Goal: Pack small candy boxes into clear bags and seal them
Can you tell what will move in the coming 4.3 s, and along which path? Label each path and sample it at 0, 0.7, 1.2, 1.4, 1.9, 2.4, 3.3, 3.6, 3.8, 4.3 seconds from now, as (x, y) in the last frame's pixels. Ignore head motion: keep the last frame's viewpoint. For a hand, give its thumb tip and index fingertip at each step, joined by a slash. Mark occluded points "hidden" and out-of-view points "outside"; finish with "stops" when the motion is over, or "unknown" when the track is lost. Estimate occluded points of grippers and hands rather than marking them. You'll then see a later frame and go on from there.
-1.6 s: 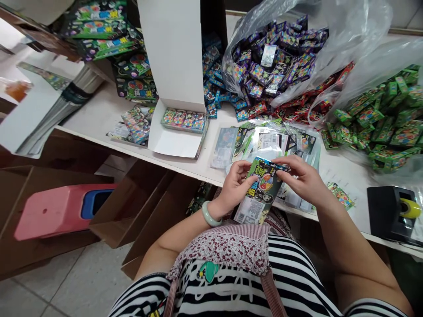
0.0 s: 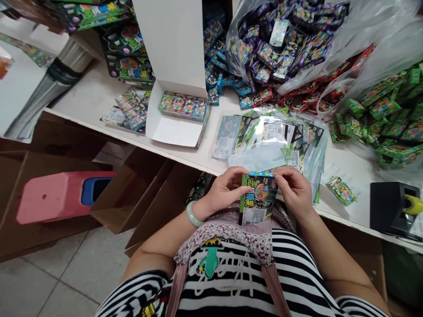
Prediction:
left hand: (251, 192)/(248, 177) (250, 169)/(248, 162) (258, 165)/(253, 167) (258, 166)/(250, 168) (258, 169)/(250, 171) (261, 166)/(255, 170) (257, 168)/(253, 173) (257, 165)/(251, 171) (258, 169)/(257, 174) (251, 176)/(253, 172)
right hand: (276, 178)/(274, 180) (272, 173)/(274, 169) (265, 167)/(270, 167) (264, 166)/(269, 169) (269, 172)/(270, 176) (270, 177)/(270, 173) (272, 177)/(271, 174) (270, 174)/(265, 169) stops

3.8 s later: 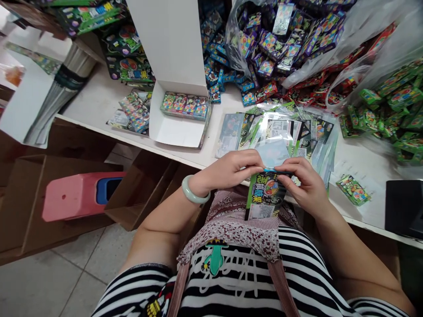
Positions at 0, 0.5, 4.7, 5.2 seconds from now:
left hand: (262, 171)/(262, 176) (256, 177)/(257, 173) unknown
right hand: (279, 176)/(272, 170) (277, 176)/(273, 171) (363, 170)/(359, 167) (363, 169)/(360, 170)

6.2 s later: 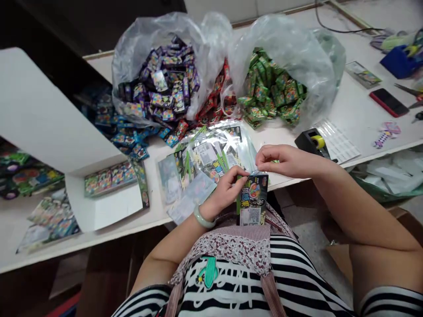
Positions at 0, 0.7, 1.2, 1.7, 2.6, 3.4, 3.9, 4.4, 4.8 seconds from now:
clear bag with black and green printed card: (252, 200) (229, 204) (225, 205) (194, 202) hidden hidden hidden hidden hidden
clear bag with black and green printed card: (192, 197) (192, 197) (192, 197) (192, 197) (205, 197) (196, 164) (210, 189) (209, 163) (204, 165)
left hand: (247, 178)/(247, 178) (220, 181)/(222, 182) (220, 182)/(214, 183) (177, 224)/(191, 210) (128, 187)/(115, 174) (155, 198)/(157, 185) (185, 186)/(191, 188) (180, 178)/(185, 169) (179, 176)/(184, 174)
right hand: (257, 171)/(262, 172) (220, 181)/(233, 176) (215, 177)/(224, 175) (198, 175)/(209, 173) (210, 186)/(213, 187) (188, 185)/(174, 175) (189, 171)/(190, 166) (182, 169)/(184, 173) (195, 181)/(200, 178)

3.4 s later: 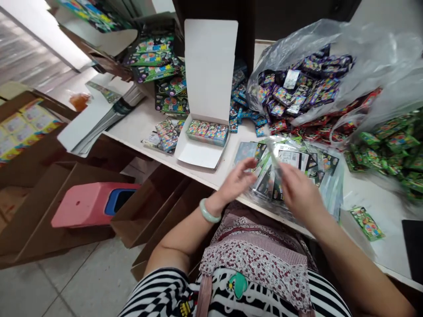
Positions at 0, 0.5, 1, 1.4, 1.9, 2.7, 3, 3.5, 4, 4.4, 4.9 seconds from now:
clear bag with black and green printed card: (274, 163) (269, 191) (286, 170) (279, 169) (280, 204) (276, 212) (279, 213) (279, 215) (281, 218) (278, 217) (270, 211)
left hand: (257, 174)/(256, 163) (275, 180)/(275, 185) (276, 171)/(283, 166) (287, 171)/(282, 171) (286, 181)/(280, 169) (295, 185)/(296, 183) (299, 188)/(295, 188) (300, 188)/(290, 189) (294, 191)/(295, 195) (293, 197)/(295, 194) (295, 190)/(290, 188)
right hand: (282, 182)/(274, 165) (288, 171)/(288, 166) (309, 172)/(293, 172) (293, 185)/(290, 183) (298, 217)/(300, 203) (320, 197)/(317, 192) (312, 197)/(313, 197) (308, 192)/(309, 196) (309, 204)/(309, 203) (309, 201)/(308, 201) (387, 212)/(382, 208)

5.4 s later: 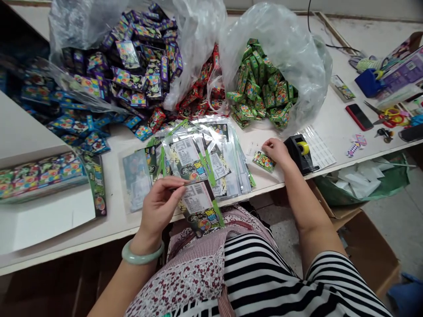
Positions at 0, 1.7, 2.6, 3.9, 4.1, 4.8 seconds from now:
clear bag with black and green printed card: (201, 208) (198, 212) (179, 171) (186, 169) (184, 173) (188, 186)
green candy box: hidden hidden (230, 145) (217, 154) (214, 150) (206, 178)
left hand: (185, 188)/(181, 188) (185, 191)/(183, 184) (153, 185)/(134, 176) (185, 186)/(179, 153) (183, 194)/(173, 159) (186, 206)/(177, 170)
right hand: (263, 147)/(264, 148) (199, 174)/(199, 174) (237, 147)/(238, 142) (216, 166)/(211, 142) (213, 166)/(205, 141) (209, 195)/(189, 164)

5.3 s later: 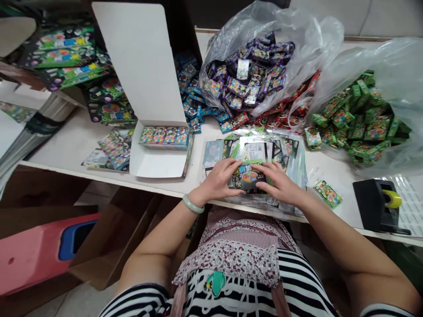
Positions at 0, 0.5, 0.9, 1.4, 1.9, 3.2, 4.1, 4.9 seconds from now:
clear bag with black and green printed card: (248, 177) (222, 167) (210, 161) (221, 166) (232, 173) (235, 174) (225, 168) (226, 172)
red candy box: (239, 121) (237, 122) (247, 131) (269, 162) (274, 163) hidden hidden hidden
purple candy box: hidden hidden hidden hidden hidden hidden (278, 76) (270, 161)
left hand: (240, 190)/(241, 159) (223, 186)/(210, 153) (213, 181)/(199, 150) (223, 185)/(212, 154) (231, 190)/(226, 160) (234, 191)/(228, 158) (225, 184)/(216, 153) (226, 187)/(220, 158)
right hand: (259, 181)/(253, 164) (241, 120)/(247, 115) (254, 127)/(259, 126) (286, 155)/(278, 152) (267, 171)/(272, 151) (253, 173)/(251, 153) (273, 82)/(283, 73) (273, 152)/(271, 145)

